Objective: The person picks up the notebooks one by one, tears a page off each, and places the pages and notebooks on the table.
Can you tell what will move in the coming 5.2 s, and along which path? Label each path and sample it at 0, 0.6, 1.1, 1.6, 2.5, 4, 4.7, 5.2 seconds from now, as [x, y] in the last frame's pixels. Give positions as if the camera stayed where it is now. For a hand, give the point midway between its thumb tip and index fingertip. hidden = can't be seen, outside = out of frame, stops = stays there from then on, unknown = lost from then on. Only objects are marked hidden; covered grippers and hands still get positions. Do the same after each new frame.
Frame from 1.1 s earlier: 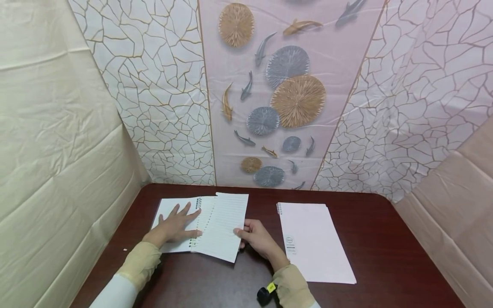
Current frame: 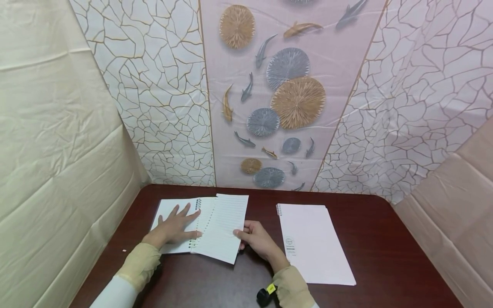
lined notebook page: [224, 228] [224, 228] [224, 228] [226, 228] [226, 228] [226, 228] [234, 216] [240, 208]
right hand: [237, 229] [237, 229] [237, 229] [239, 228] [240, 229] [240, 227] [249, 215] [255, 207]

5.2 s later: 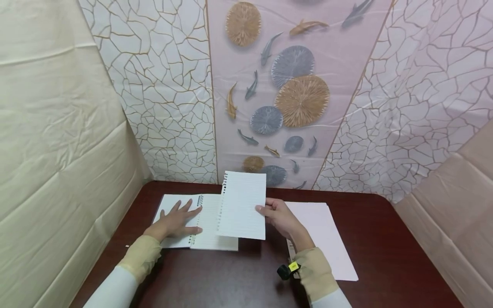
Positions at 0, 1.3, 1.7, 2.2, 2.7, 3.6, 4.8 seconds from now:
lined notebook page: [243, 205] [221, 254] [215, 266] [211, 276] [205, 280] stops
right hand: [258, 204] [239, 252] [232, 264] [227, 281] [222, 289] [223, 292] [223, 282]

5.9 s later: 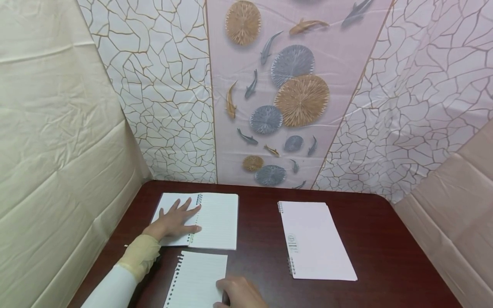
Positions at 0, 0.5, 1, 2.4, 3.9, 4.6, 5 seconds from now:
left hand: [206, 215] [206, 215] [207, 215] [205, 213] [203, 201] [191, 195] [175, 193]
right hand: [222, 301] [220, 264] [229, 227] unknown

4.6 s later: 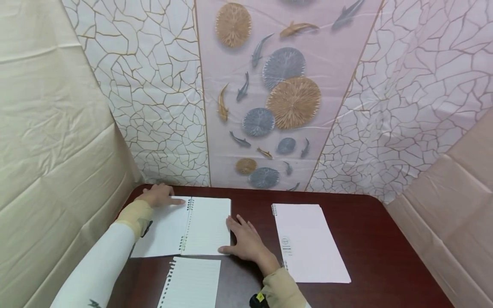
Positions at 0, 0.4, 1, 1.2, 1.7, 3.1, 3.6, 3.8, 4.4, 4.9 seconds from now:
light blue spiral notebook: [187, 226] [186, 226] [186, 224] [186, 223] [187, 222] [202, 223] [205, 224] stops
left hand: [183, 198] [167, 197] [156, 211] [158, 207] [164, 199] [193, 188] [203, 190] [210, 191] [222, 195] [226, 197]
right hand: [229, 232] [229, 232] [228, 233] [228, 233] [228, 233] [233, 213] [229, 216] [228, 216] [227, 214] [228, 219]

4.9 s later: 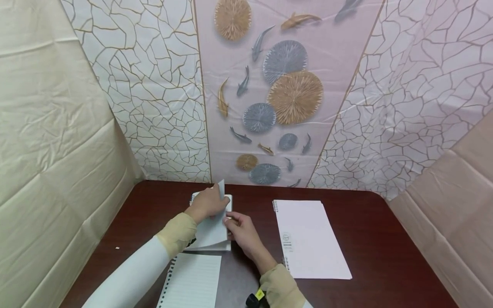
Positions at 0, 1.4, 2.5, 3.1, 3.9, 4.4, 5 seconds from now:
left hand: [227, 193] [226, 210] [225, 225] [226, 225] [231, 184] unknown
right hand: [228, 215] [232, 219] [235, 229] [236, 232] [255, 200] [273, 194] unknown

